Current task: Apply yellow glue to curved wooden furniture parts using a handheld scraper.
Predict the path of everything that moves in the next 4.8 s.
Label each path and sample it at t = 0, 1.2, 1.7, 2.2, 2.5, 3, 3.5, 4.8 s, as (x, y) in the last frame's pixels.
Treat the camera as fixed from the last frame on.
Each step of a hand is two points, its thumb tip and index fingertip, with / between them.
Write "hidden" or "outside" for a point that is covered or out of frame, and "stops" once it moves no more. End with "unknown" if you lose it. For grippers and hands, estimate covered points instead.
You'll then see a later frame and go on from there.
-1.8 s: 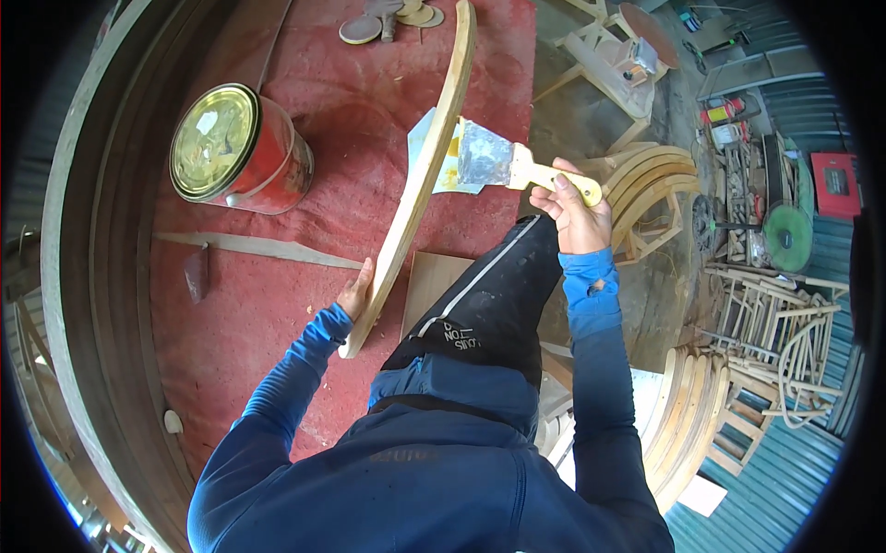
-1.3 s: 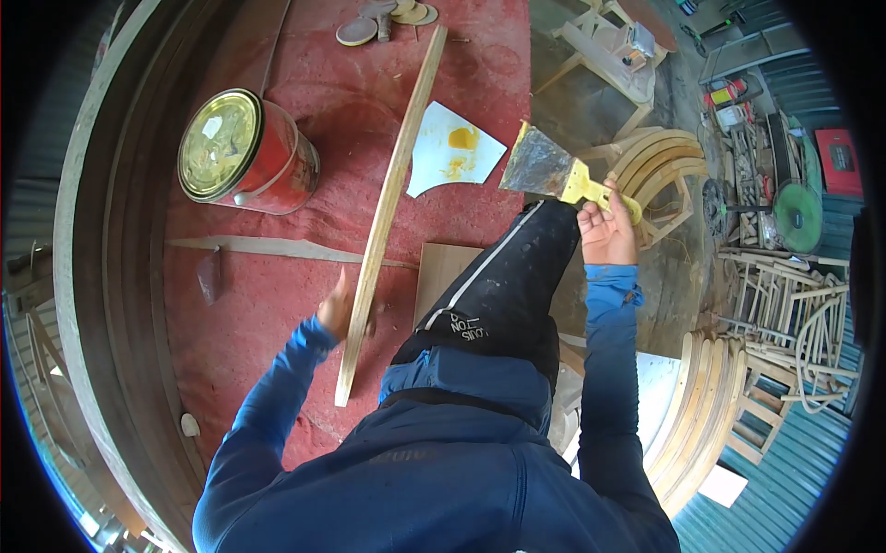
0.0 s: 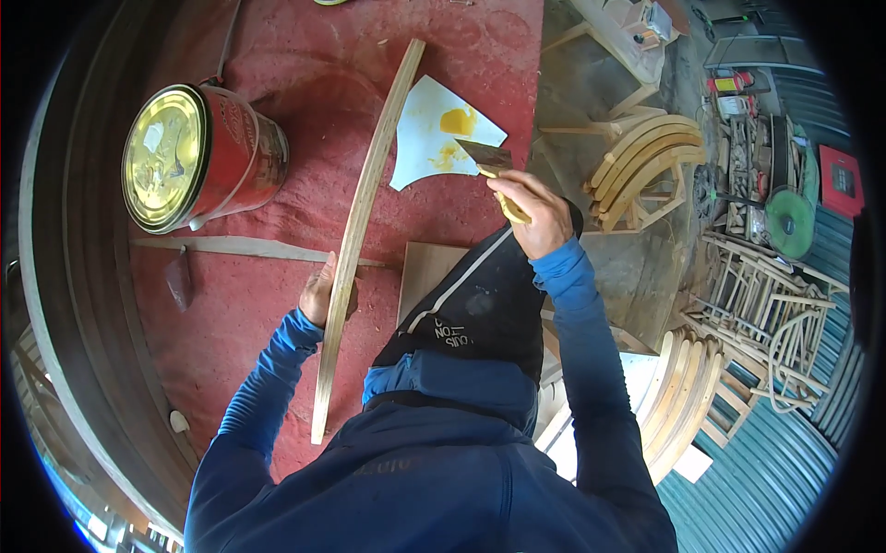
yellow-handled metal scraper: (497, 176) (496, 169) (424, 194) (441, 195) (485, 164) (482, 166) (460, 170) (431, 204)
left hand: (323, 255)/(362, 277) (314, 264)/(349, 295) stops
right hand: (506, 201)/(495, 181) (540, 174)/(531, 159) (449, 238)/(429, 221) (469, 228)/(454, 209) (499, 184)/(493, 167) (497, 175)/(489, 161) (497, 189)/(491, 169) (458, 242)/(441, 223)

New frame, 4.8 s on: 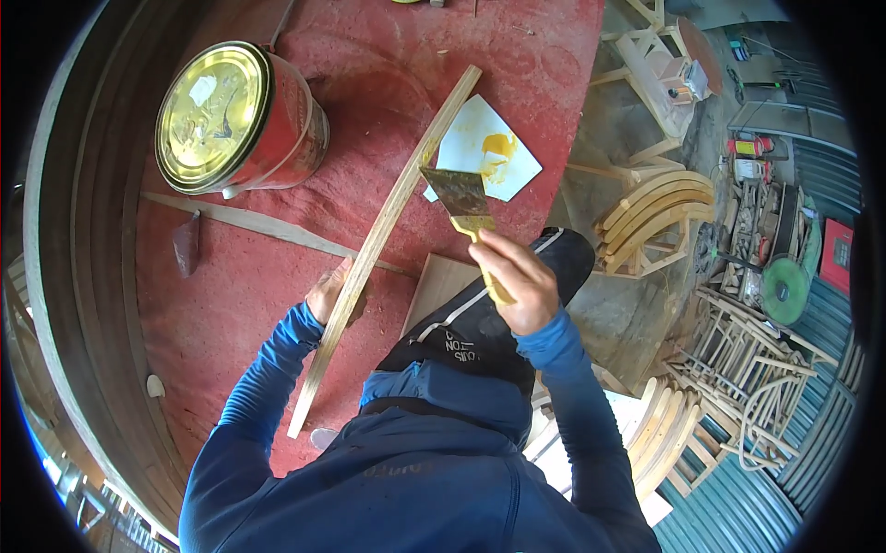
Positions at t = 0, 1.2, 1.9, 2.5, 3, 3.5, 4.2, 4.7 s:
curved wooden furniture part: (374, 242) (378, 244) (373, 252) (376, 253) (373, 254) (375, 259) (398, 236) (399, 241)
yellow-handled metal scraper: (472, 224) (485, 191) (453, 242) (447, 267) (450, 283) (427, 310) (450, 283) (470, 284)
left hand: (340, 257)/(367, 294) (344, 255)/(372, 290) (345, 253)/(372, 290) (348, 253)/(373, 290) (348, 253)/(372, 290) (350, 250)/(375, 285) (387, 202)/(414, 236) (390, 203)/(416, 236)
right hand: (490, 265)/(480, 244) (502, 217)/(493, 198) (465, 290)/(452, 266) (470, 311)/(447, 285) (469, 324)/(451, 306) (462, 342)/(441, 324) (464, 325)/(450, 307) (479, 335)/(467, 312)

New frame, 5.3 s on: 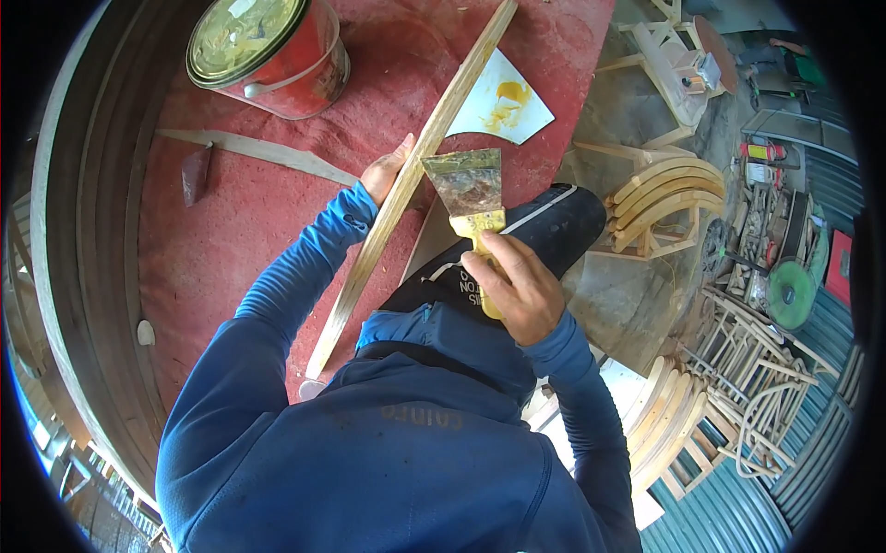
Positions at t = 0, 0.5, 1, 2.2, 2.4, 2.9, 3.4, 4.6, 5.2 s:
curved wooden furniture part: (408, 177) (406, 179) (407, 177) (421, 183) (414, 179) (425, 156) (429, 168) (409, 172) (374, 186)
yellow-handled metal scraper: (476, 223) (445, 222) (476, 209) (459, 226) (464, 256) (481, 276) (498, 298) (478, 272) (541, 154)
left hand: (404, 138)/(432, 164) (401, 135)/(435, 148) (403, 139)/(439, 157) (416, 141)/(448, 154) (412, 137)/(445, 154) (431, 100)/(468, 126) (447, 100)/(454, 137) (406, 126)/(441, 148) (348, 197)/(382, 212)
right hand: (490, 279)/(474, 252) (454, 279)/(442, 252) (486, 264)/(475, 235) (471, 284)/(455, 255) (485, 302)/(473, 280) (500, 331)/(493, 307) (517, 340)/(514, 321) (499, 318)/(491, 291) (548, 180)/(545, 159)

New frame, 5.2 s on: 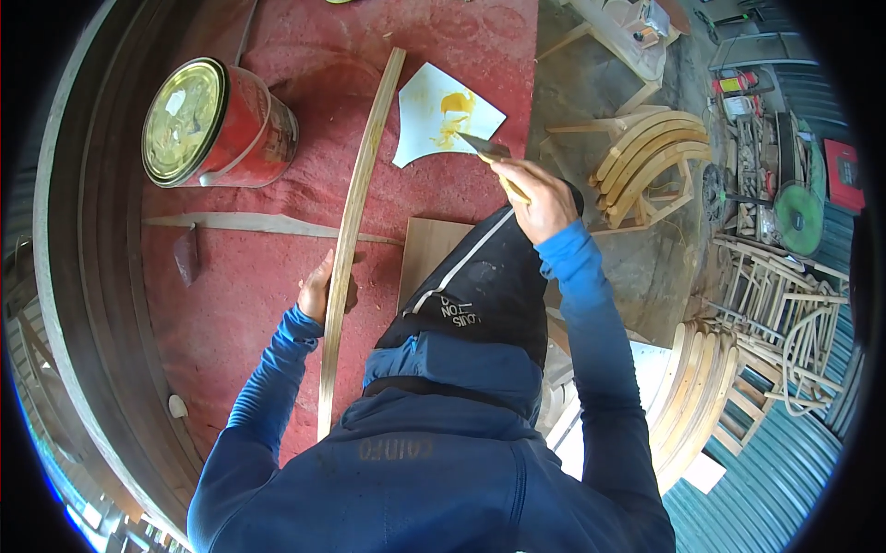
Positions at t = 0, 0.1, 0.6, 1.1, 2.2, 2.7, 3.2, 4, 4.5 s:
curved wooden furniture part: (349, 232) (353, 233) (336, 230) (346, 231) (347, 248) (348, 246) (356, 242) (373, 173) (430, 191)
yellow-handled metal scraper: (494, 162) (490, 143) (476, 140) (466, 153) (431, 179) (437, 168) (463, 166) (599, 178) (647, 236)
left hand: (326, 249)/(363, 255) (330, 247)/(366, 258) (323, 200)/(362, 199) (330, 203)/(369, 201) (327, 242)/(350, 267) (327, 241)/(353, 258) (332, 245)/(356, 270) (322, 227)/(375, 231) (375, 264)/(404, 256)
right hand: (509, 185)/(500, 165) (502, 166)/(493, 147) (483, 153)/(478, 142) (476, 158)/(470, 148) (459, 204)/(455, 184) (461, 191)/(460, 172) (489, 190)/(489, 170) (630, 213)/(633, 192) (668, 275)/(673, 256)

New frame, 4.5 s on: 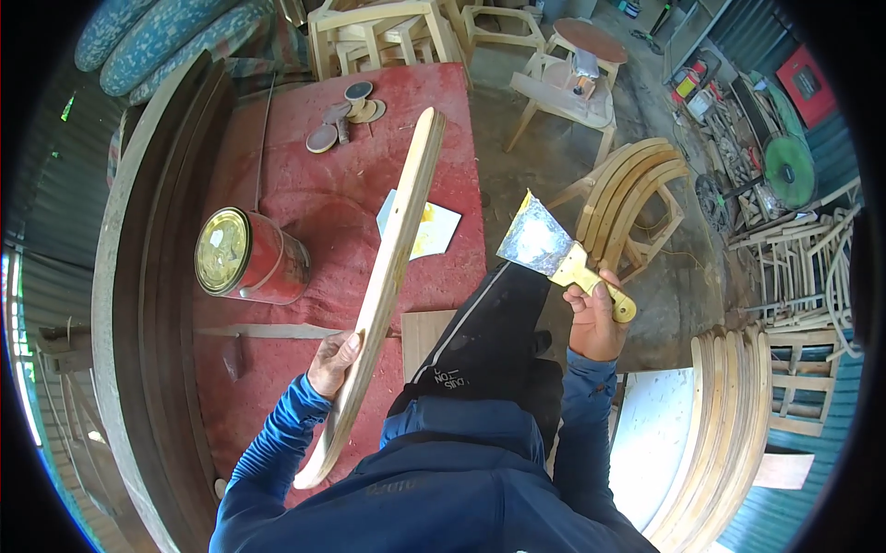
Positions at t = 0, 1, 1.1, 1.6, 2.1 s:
curved wooden furniture part: (386, 283) (248, 26) (265, 58) (384, 86) (485, 66)
yellow-handled metal scraper: (570, 264) (621, 301) (619, 304) (621, 345) (641, 384)
left hand: (352, 335)/(382, 334) (299, 5)/outside (318, 30)/(300, 12) (447, 49)/(424, 12) (502, 58)/(485, 22)
right hand: (602, 288)/(604, 270) (648, 337)/(651, 319) (645, 336)/(649, 318) (653, 407)/(678, 380) (678, 449)/(707, 416)

